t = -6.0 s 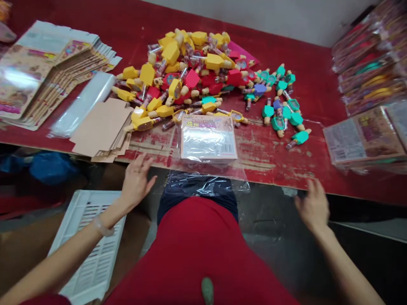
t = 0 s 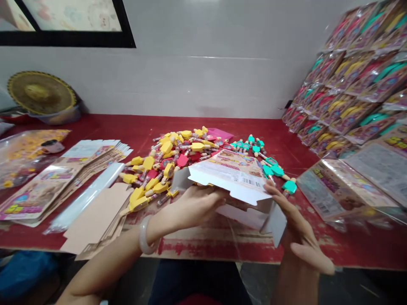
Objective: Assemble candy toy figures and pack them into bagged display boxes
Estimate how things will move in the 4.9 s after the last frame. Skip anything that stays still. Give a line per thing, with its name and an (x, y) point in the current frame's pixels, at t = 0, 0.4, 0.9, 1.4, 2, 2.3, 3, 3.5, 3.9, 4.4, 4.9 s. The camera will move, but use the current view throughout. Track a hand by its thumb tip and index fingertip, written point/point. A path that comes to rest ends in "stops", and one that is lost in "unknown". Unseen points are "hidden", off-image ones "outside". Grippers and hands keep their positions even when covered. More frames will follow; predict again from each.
printed cardboard display box: (232, 182) (232, 186) (244, 211) (224, 207) (222, 204) (227, 203) (188, 174) (189, 159) (179, 163) stops
tan cardboard insert: (97, 213) (97, 213) (97, 213) (97, 213) (97, 213) (97, 213) (97, 213) (97, 213) (97, 213) (97, 213) (94, 201)
left hand: (220, 203)/(229, 197) (232, 203)/(241, 197) (211, 207)/(210, 168) (207, 191)/(203, 169) (212, 199)/(203, 173) (212, 194)/(204, 174) (214, 221)/(219, 222) (205, 218)/(202, 204) (104, 216)/(82, 216) (97, 213)/(72, 214) (92, 206)/(76, 207)
right hand: (282, 234)/(272, 193) (262, 201)/(270, 188) (275, 211)/(291, 197) (262, 210)/(283, 193) (263, 209)/(285, 198) (263, 208)/(284, 195) (240, 202)/(241, 194) (217, 211)/(220, 205) (210, 213)/(211, 208) (208, 216)/(209, 210) (199, 217)/(201, 209)

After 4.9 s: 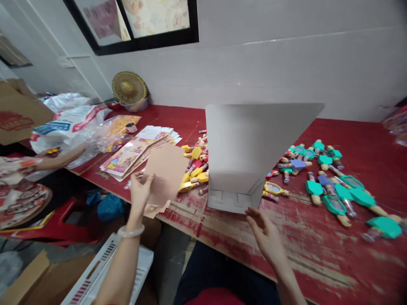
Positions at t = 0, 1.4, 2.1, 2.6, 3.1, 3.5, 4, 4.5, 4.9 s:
printed cardboard display box: (243, 157) (243, 157) (243, 157) (248, 170) (243, 174) (240, 162) (240, 162) (240, 162) (231, 152)
tan cardboard insert: (165, 174) (238, 211) (233, 199) (239, 205) (232, 208) (229, 210) (233, 200) (233, 204) (231, 200)
left hand: (157, 176)/(147, 174) (214, 201)/(209, 192) (213, 190)/(206, 185) (227, 193)/(229, 191) (227, 201)/(230, 198) (227, 203)/(227, 199) (229, 200)/(229, 194) (228, 216)/(231, 201) (237, 211)/(235, 195)
right hand: (245, 216)/(245, 208) (279, 201)/(273, 201) (257, 195)/(260, 195) (253, 194)/(252, 190) unknown

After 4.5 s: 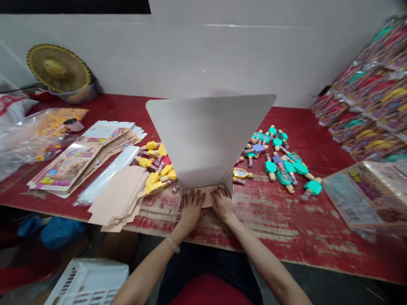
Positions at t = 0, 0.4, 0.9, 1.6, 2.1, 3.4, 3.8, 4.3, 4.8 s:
printed cardboard display box: (207, 148) (197, 146) (193, 144) (210, 143) (214, 140) (204, 135) (205, 145) (211, 137) (204, 139)
tan cardboard insert: (206, 197) (204, 193) (202, 189) (209, 190) (202, 192) (209, 189) stops
yellow candy toy figure: (240, 173) (240, 173) (240, 173) (228, 188) (191, 180) (191, 175) (192, 177) (191, 178) (189, 176)
yellow candy toy figure: (235, 180) (235, 180) (235, 180) (235, 180) (235, 180) (238, 181) (221, 189) (197, 193) (193, 189)
left hand: (203, 209)/(204, 193) (210, 202)/(208, 187) (209, 199)/(205, 185) (216, 200)/(213, 186) (212, 197)/(209, 188) (190, 166)/(189, 164) (192, 169)/(192, 165) (191, 169)/(192, 164) (190, 175)/(178, 163)
right hand: (214, 195)/(210, 193) (233, 201)/(230, 189) (248, 181)/(250, 178) (230, 194)/(225, 184) (196, 184)/(193, 176) (243, 190)/(244, 194) (210, 196)/(214, 191) (195, 196)/(192, 192) (194, 196)/(190, 188)

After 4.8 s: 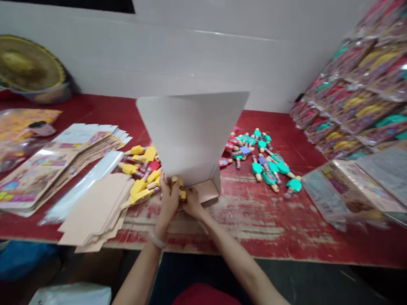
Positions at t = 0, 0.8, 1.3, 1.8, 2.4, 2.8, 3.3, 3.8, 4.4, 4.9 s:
printed cardboard display box: (191, 144) (192, 143) (191, 141) (188, 141) (184, 146) (181, 150) (183, 149) (192, 148) (197, 144) (194, 148)
yellow candy toy figure: (140, 197) (138, 211) (179, 213) (183, 204) (182, 201) stops
green candy toy figure: (294, 185) (294, 185) (294, 185) (294, 185) (294, 185) (288, 183) (266, 194) (229, 191) (188, 182) (185, 182)
green candy toy figure: hidden hidden hidden hidden hidden hidden (247, 174) (241, 179) (231, 186) (231, 186)
green candy toy figure: hidden hidden hidden hidden hidden hidden (257, 176) (255, 185) (252, 200) (252, 200)
left hand: (178, 182)/(165, 170) (134, 219)/(133, 210) (164, 224)/(177, 214) (183, 198)/(181, 187) unknown
right hand: (184, 203)/(179, 194) (183, 200)/(181, 197) (191, 199)/(183, 196) (190, 198)/(182, 194) (269, 177)/(274, 172) (279, 164)/(286, 163) (250, 181)/(254, 179) (243, 189)/(241, 187) (190, 178)/(194, 176) (194, 182)/(193, 174)

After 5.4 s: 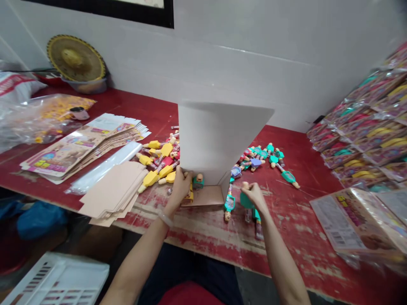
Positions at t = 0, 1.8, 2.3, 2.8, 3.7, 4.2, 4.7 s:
printed cardboard display box: (213, 148) (215, 142) (219, 143) (222, 145) (171, 151) (139, 156) (160, 154)
tan cardboard insert: (205, 197) (205, 197) (205, 197) (205, 197) (190, 201) (181, 203) (180, 201)
yellow candy toy figure: (191, 188) hidden hidden hidden hidden (150, 206) (153, 204)
yellow candy toy figure: (190, 196) (190, 196) (190, 196) (190, 196) (167, 209) (152, 217) (156, 215)
green candy toy figure: (198, 180) (198, 180) (198, 180) (198, 180) (175, 187) (161, 192) (163, 189)
green candy toy figure: (246, 198) (197, 188) (197, 188) (197, 188) (176, 195) (164, 200) (163, 200)
green candy toy figure: (230, 203) (229, 203) (211, 208) (198, 204) (177, 208) (166, 210) (167, 210)
green candy toy figure: hidden hidden hidden hidden (227, 180) (231, 207) (232, 208)
right hand: (241, 186)/(246, 188) (231, 212)/(234, 217) (226, 216)/(222, 207) (209, 211)/(203, 212) (227, 165)/(228, 162) (226, 193)/(227, 183) (234, 199)/(235, 190)

